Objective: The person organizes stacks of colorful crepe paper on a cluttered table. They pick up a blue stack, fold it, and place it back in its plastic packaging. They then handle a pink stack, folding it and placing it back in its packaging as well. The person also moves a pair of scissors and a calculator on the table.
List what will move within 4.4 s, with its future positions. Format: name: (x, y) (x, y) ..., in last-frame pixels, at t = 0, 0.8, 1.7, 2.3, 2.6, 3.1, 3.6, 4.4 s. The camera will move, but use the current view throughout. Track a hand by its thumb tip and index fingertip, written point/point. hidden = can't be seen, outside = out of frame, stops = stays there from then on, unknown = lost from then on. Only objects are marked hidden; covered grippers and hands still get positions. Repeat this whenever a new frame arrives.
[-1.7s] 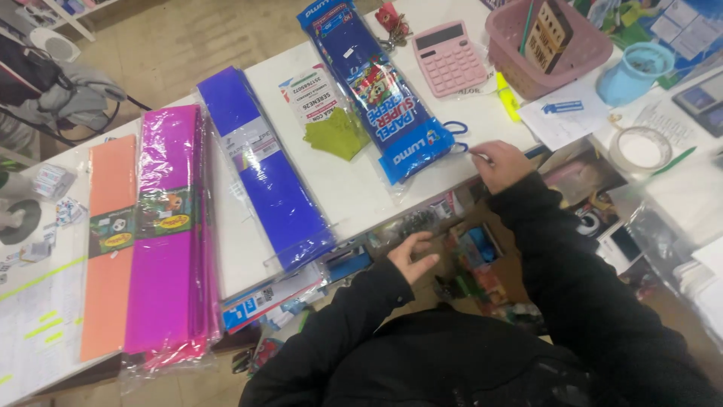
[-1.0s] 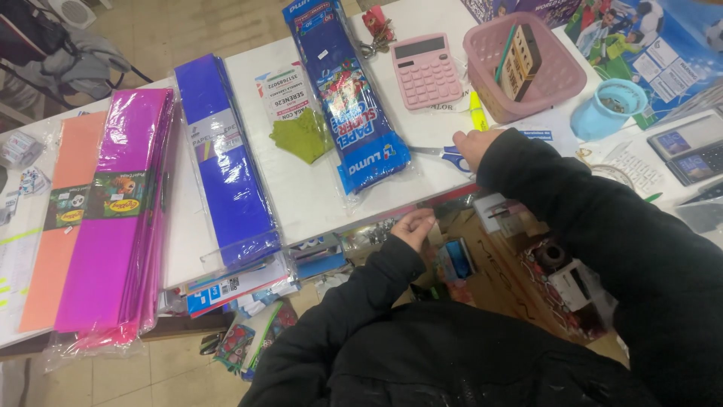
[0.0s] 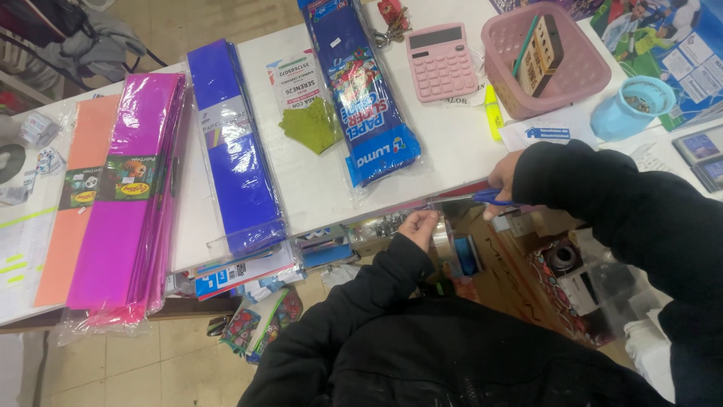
blue-handled scissors: (474, 198) (468, 162) (446, 122) stops
clear tape roll: (443, 235) (465, 215) (444, 208) (432, 210) (425, 210) (412, 212) stops
strip of clear tape: hidden hidden (428, 200) (405, 224) (337, 248) (239, 225) stops
left hand: (434, 216)/(437, 216) (465, 225)/(444, 198) (423, 197)/(431, 197) (402, 231)/(407, 230) (327, 255)/(327, 260) (220, 236)/(198, 218) (203, 249)/(197, 239) (256, 265)/(241, 235)
right hand: (487, 221)/(510, 205) (469, 190)/(479, 181) (459, 141)/(477, 121) (418, 227)/(404, 219) (349, 245)/(356, 238) (272, 226)/(272, 188) (266, 216)/(283, 180) (248, 214)/(257, 211)

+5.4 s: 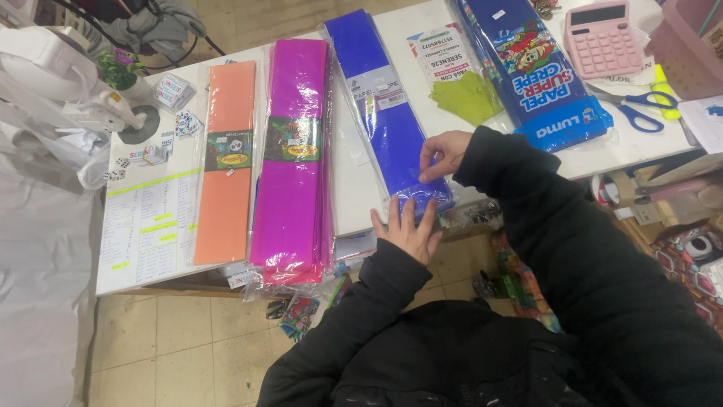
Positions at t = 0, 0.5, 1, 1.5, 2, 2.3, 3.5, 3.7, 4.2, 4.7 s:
royal blue crepe paper pack: (387, 113) (386, 110) (383, 110) (389, 113) (408, 106) (479, 64) (503, 19) stops
orange crepe paper pack: (227, 158) (227, 158) (227, 158) (227, 158) (227, 158) (227, 158) (227, 158) (227, 158) (230, 140) (252, 138)
left hand: (439, 233)/(431, 200) (436, 230)/(429, 198) (437, 229)/(428, 198) (404, 206)/(382, 182) (418, 186)/(397, 167) (495, 150)/(470, 129) (417, 223)/(403, 204) (347, 252)/(339, 236) (205, 270)/(201, 255) (231, 237)/(224, 218)
right hand: (424, 179)/(425, 169) (430, 187)/(420, 175) (420, 186)/(400, 162) (443, 179)/(455, 162) (463, 166)/(458, 150) (545, 134)/(542, 108) (455, 214)/(433, 196) (391, 247)/(369, 230) (261, 276)/(230, 248) (246, 259)/(240, 217)

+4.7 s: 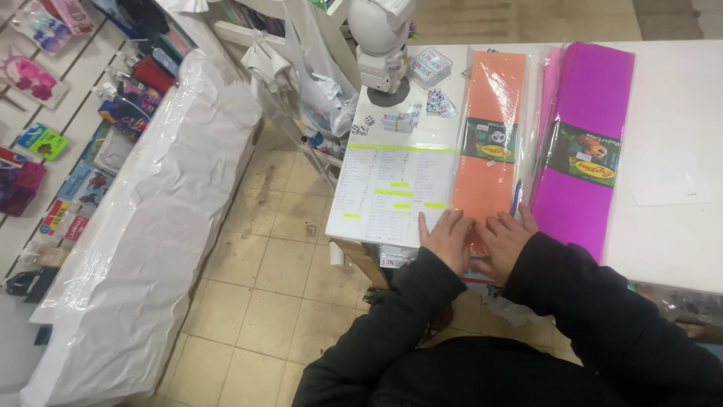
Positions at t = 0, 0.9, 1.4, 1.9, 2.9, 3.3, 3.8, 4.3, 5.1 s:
magenta crepe paper pack: (583, 154) (583, 154) (583, 154) (583, 154) (585, 169) (587, 177) (663, 177) (709, 182) (697, 175)
orange crepe paper pack: (489, 145) (507, 146) (510, 142) (506, 142) (500, 154) stops
left hand: (466, 239)/(469, 218) (478, 236)/(495, 214) (490, 232)/(505, 216) (495, 236)/(478, 190) (475, 222)/(455, 190) (516, 264)/(514, 248) (633, 298)/(644, 275) outside/(700, 258) outside
right hand: (476, 266)/(479, 222) (482, 254)/(498, 224) (492, 254)/(493, 225) (491, 238)/(503, 189) (516, 298)/(523, 227) (555, 317)/(569, 256) (639, 300)/(647, 246) outside outside

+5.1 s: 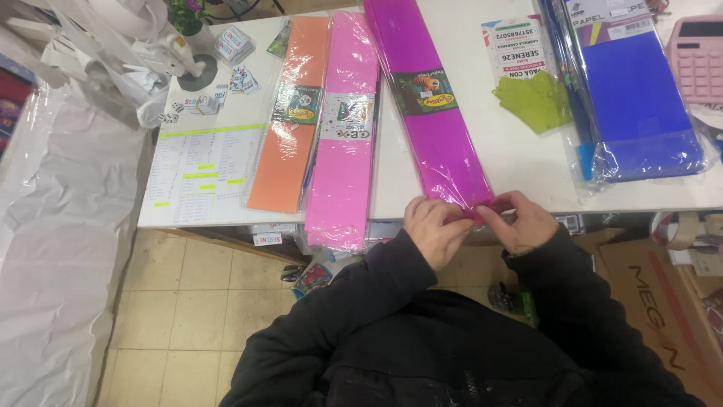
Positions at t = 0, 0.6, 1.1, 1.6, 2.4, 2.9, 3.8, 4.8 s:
magenta crepe paper pack: (429, 104) (432, 104) (428, 103) (428, 103) (424, 102) (430, 103) (449, 101) (446, 101)
scrap of clear tape: hidden hidden hidden hidden hidden (502, 244) (501, 264) (502, 256)
left hand: (463, 234)/(470, 223) (462, 217)/(469, 185) (462, 219)/(461, 176) (463, 225)/(461, 177) (461, 229)/(460, 175) (467, 221)/(456, 170) (505, 268)/(513, 256) (463, 251)/(472, 246)
right hand: (480, 212)/(495, 203) (474, 217)/(488, 212) (475, 211)/(489, 215) (481, 212)/(488, 212) (472, 205)/(483, 207) (514, 246)/(513, 244) (497, 267)/(494, 260) (508, 270)/(513, 266)

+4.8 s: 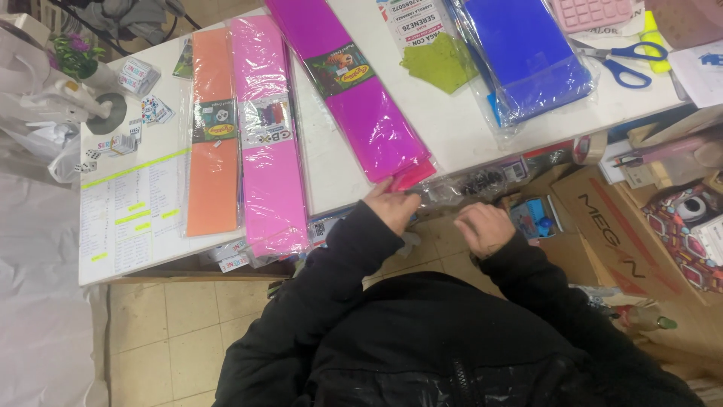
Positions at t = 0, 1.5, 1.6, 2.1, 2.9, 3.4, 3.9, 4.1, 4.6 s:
scrap of clear tape: (450, 213) (509, 155) (527, 156) (495, 183) (277, 322) (180, 385) (81, 326) (35, 291) (56, 117)
left hand: (407, 218)/(414, 210) (488, 141)/(481, 144) (518, 165)/(511, 161) (484, 179)/(487, 177) (276, 319)/(283, 305) (178, 390)/(184, 378) (109, 323)/(106, 318) (51, 298)/(60, 286) (13, 181)/(13, 174)
right hand: (458, 224)/(462, 219) (531, 164)/(534, 153) (539, 163)/(543, 149) (500, 193)/(504, 178) (274, 334)/(261, 329) (181, 397)/(158, 368) (72, 342)/(46, 337) (29, 299)/(14, 295) (54, 116)/(62, 111)

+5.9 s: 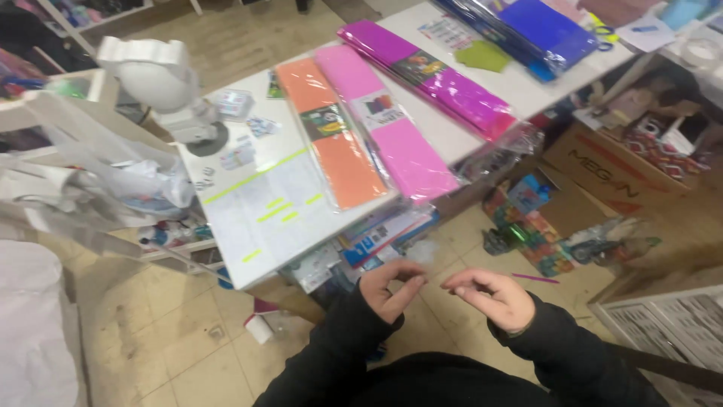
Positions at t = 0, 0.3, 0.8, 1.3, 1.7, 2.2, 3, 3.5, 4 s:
light pink crepe paper pack: (382, 120) (382, 120) (382, 120) (355, 147) (364, 130) (371, 123) (371, 121) (369, 122) (359, 120)
left hand: (416, 282)/(421, 273) (532, 280)/(532, 272) (533, 198)/(532, 192) (454, 178)/(444, 169) (404, 214)/(391, 211) (391, 200)/(372, 193) (414, 193)/(390, 171) stops
right hand: (464, 292)/(450, 287) (565, 304)/(550, 294) (569, 164)/(568, 156) (506, 167)/(496, 151) (456, 202)/(430, 181) (442, 174)/(419, 156) (446, 176)/(418, 162) (442, 176)/(414, 154) (445, 191)/(427, 167)

